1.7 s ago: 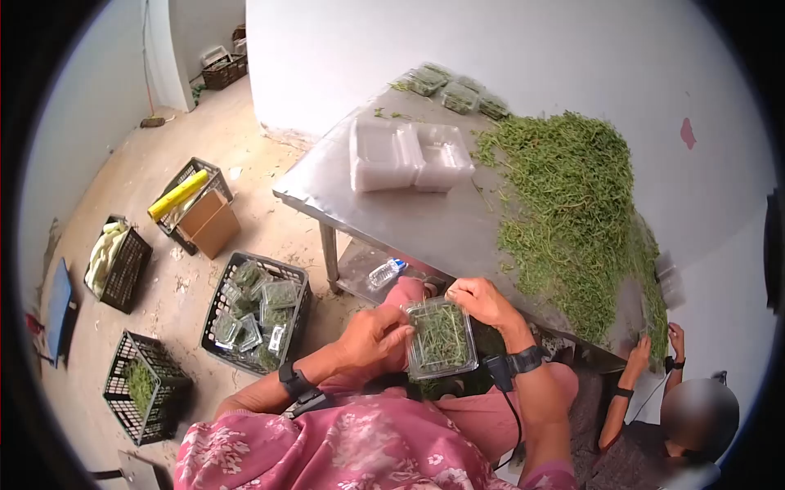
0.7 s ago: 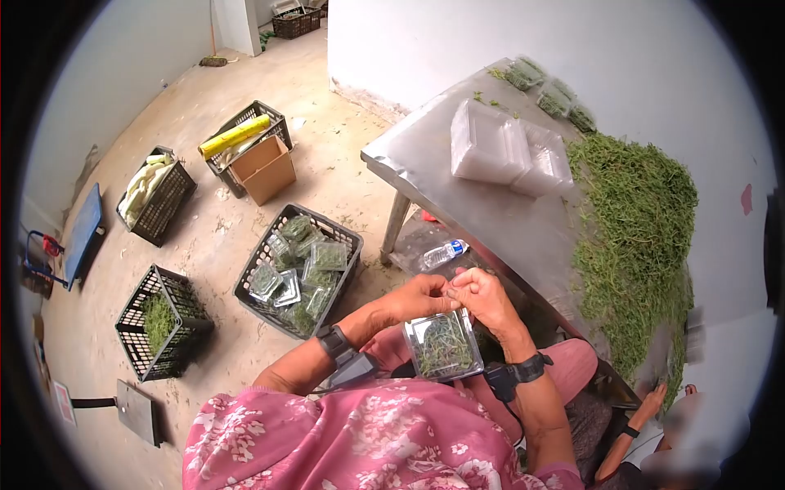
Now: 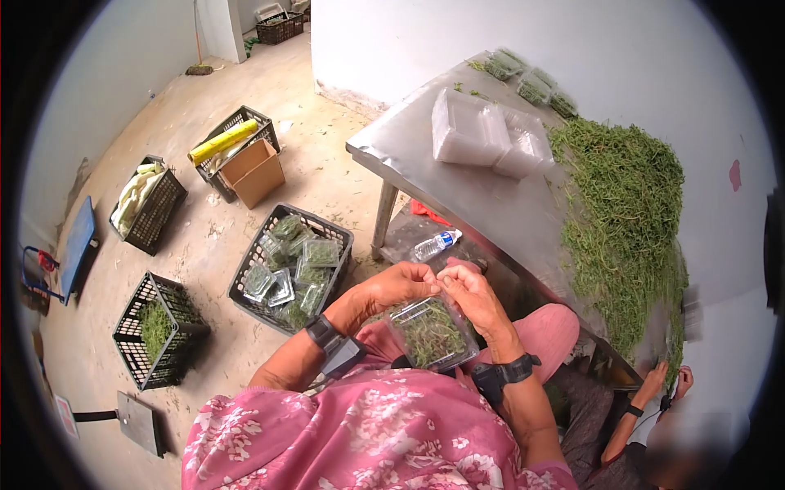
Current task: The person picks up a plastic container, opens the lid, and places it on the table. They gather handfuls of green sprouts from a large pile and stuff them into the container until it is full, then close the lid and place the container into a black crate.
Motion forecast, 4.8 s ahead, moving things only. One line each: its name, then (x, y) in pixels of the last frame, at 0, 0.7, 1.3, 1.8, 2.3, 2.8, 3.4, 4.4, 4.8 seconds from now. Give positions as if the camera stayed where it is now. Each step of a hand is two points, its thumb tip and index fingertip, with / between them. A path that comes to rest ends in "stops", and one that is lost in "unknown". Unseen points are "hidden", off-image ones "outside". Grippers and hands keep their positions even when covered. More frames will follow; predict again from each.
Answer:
clear clamshell container packed with sprouts: (433, 333) (487, 319) (503, 314) (513, 318) (513, 324) (508, 324) (515, 322) (527, 328) (511, 336)
left hand: (438, 289)/(434, 293) (439, 274)/(437, 281) (444, 280)/(438, 287) (445, 282)/(437, 286) (447, 281)/(440, 289) (441, 285)/(437, 291) (436, 296)/(433, 295) (446, 297)/(447, 296) (431, 306)/(431, 305)
right hand: (444, 278)/(438, 282) (500, 299)/(483, 300) (482, 311)/(483, 314) (487, 309)/(488, 314) (488, 307)/(490, 311) (486, 306)/(484, 308) (488, 314)/(487, 315) (492, 315)/(490, 317) (483, 318)/(481, 319)

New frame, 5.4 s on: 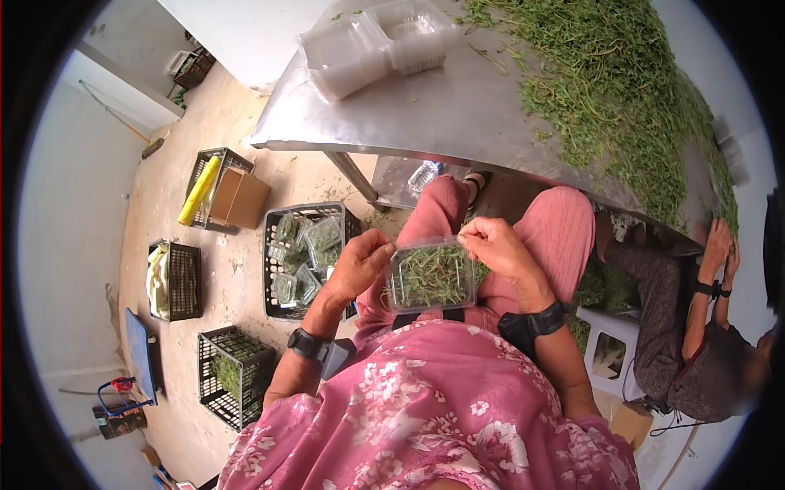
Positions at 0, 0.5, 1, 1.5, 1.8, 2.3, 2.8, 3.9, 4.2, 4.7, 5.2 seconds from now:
clear clamshell container packed with sprouts: (432, 277) (424, 274) (282, 235) (319, 297) (301, 274) (295, 264) stops
left hand: (392, 246)/(391, 252) (390, 245)/(391, 247) (247, 245)/(253, 249) (304, 309)/(304, 311) (290, 299)/(293, 299) (329, 276)/(333, 278) (344, 166)/(349, 171) (336, 86)/(294, 72) (336, 85)/(296, 71) (333, 85)/(302, 77) (340, 85)/(302, 76)
right hand: (461, 238)/(462, 241) (461, 226)/(463, 227) (456, 223)/(453, 222) (451, 235)/(447, 234) (451, 236)/(448, 236) (450, 237)/(447, 238) (458, 211)/(455, 211) (314, 82)/(317, 70) (308, 81)/(320, 75) stops

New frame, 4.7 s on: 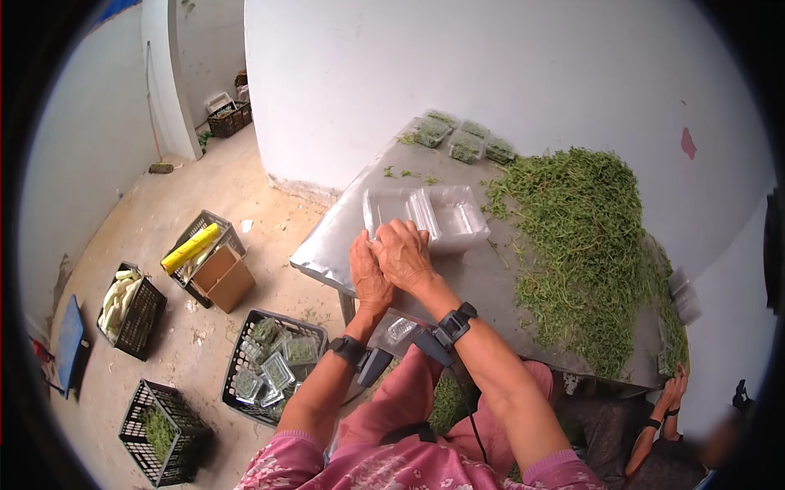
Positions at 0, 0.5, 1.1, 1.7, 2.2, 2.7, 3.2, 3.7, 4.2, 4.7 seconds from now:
clear hinged clamshell container: (426, 213) (426, 213) (434, 206) (475, 212) (390, 228) (437, 252) (478, 280) (463, 288) (466, 281) (462, 278)
left hand: (388, 251)/(365, 232) (393, 254)/(364, 231) (393, 254)/(380, 231) (406, 256)/(391, 236) (405, 259)/(391, 242) (406, 250)/(391, 231) (395, 244)/(383, 219) (458, 331)/(439, 285) (464, 334)/(444, 295) (461, 328)/(438, 291)
right hand: (373, 245)/(383, 243) (372, 245)/(382, 241) (411, 206)/(412, 212) (516, 221)/(495, 221) (408, 277)/(410, 274) (516, 276)/(487, 282) (582, 313)/(557, 311) (524, 329)/(508, 324) (459, 334)/(464, 328) (445, 334)/(452, 326)

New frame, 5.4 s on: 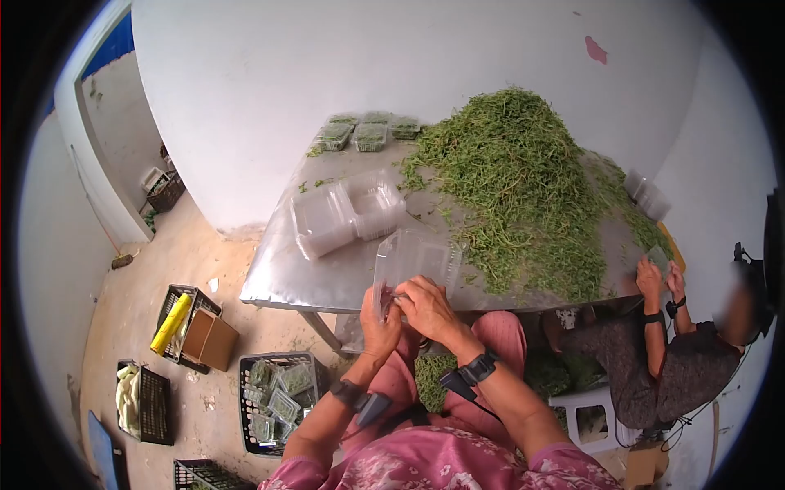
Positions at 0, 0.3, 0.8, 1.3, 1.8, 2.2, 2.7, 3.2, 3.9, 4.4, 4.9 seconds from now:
left hand: (392, 301)/(385, 285) (398, 296)/(388, 284) (390, 282)/(387, 279) stops
right hand: (402, 299)/(400, 293) (415, 295)/(411, 294) (419, 292)/(414, 288) (495, 238)/(496, 227) (495, 242)/(504, 228) (503, 240)/(507, 240) (505, 239)/(511, 243) (502, 242)/(511, 247) (507, 243)/(513, 247) (508, 245)/(511, 246) (516, 241)/(517, 240)

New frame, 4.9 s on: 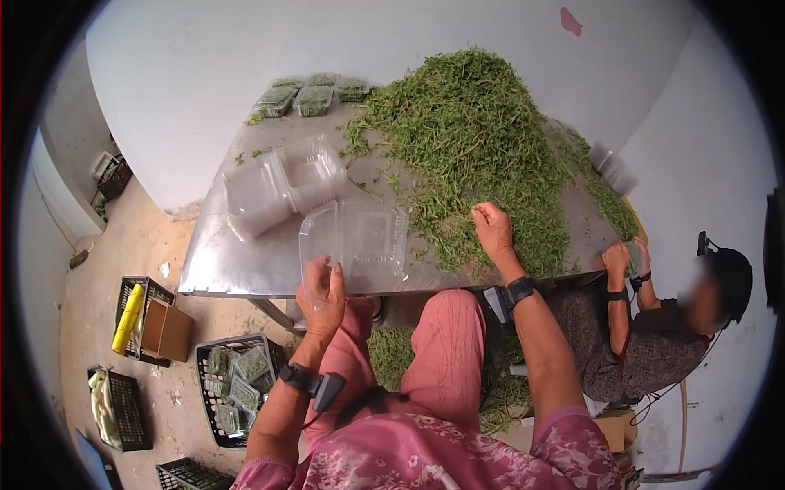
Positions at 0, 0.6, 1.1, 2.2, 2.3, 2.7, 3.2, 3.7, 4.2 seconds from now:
right hand: (472, 211)/(474, 210) (477, 177)/(476, 179) (442, 194)/(463, 201) (466, 193)/(477, 188) (464, 197)/(476, 197) (443, 220)/(461, 212) (459, 204)/(468, 188) (451, 203)/(462, 194) (449, 192)/(461, 185)

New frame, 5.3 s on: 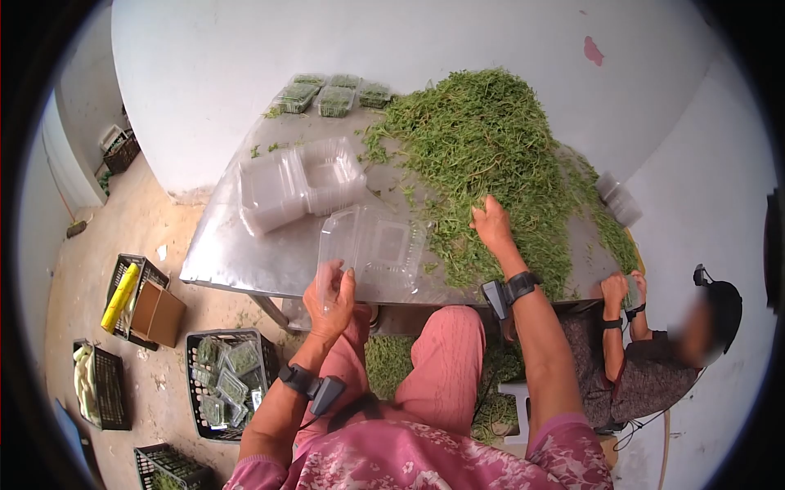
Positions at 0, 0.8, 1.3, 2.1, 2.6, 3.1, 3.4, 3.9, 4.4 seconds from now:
clear hinged clamshell container: (373, 249) (351, 252) (350, 250) (368, 246) (376, 246) stops
handful of green sprouts: (478, 206) (379, 239) (378, 261) (378, 260) (378, 251) stops
left hand: (349, 272)/(339, 264) (368, 277)/(336, 259) (365, 282)/(331, 256) (360, 272)/(344, 250) (358, 271)/(335, 245) (360, 273)/(335, 246) (358, 270)/(334, 244) (358, 270)/(335, 245) (358, 270)/(339, 248)
right hand: (472, 208)/(480, 200) (386, 230)/(401, 226) (386, 250)/(375, 240) (386, 248)/(382, 240) (473, 240)/(478, 238) (483, 236)/(483, 236) (481, 243)/(482, 242) (458, 215)/(460, 214) (447, 224)/(456, 222)

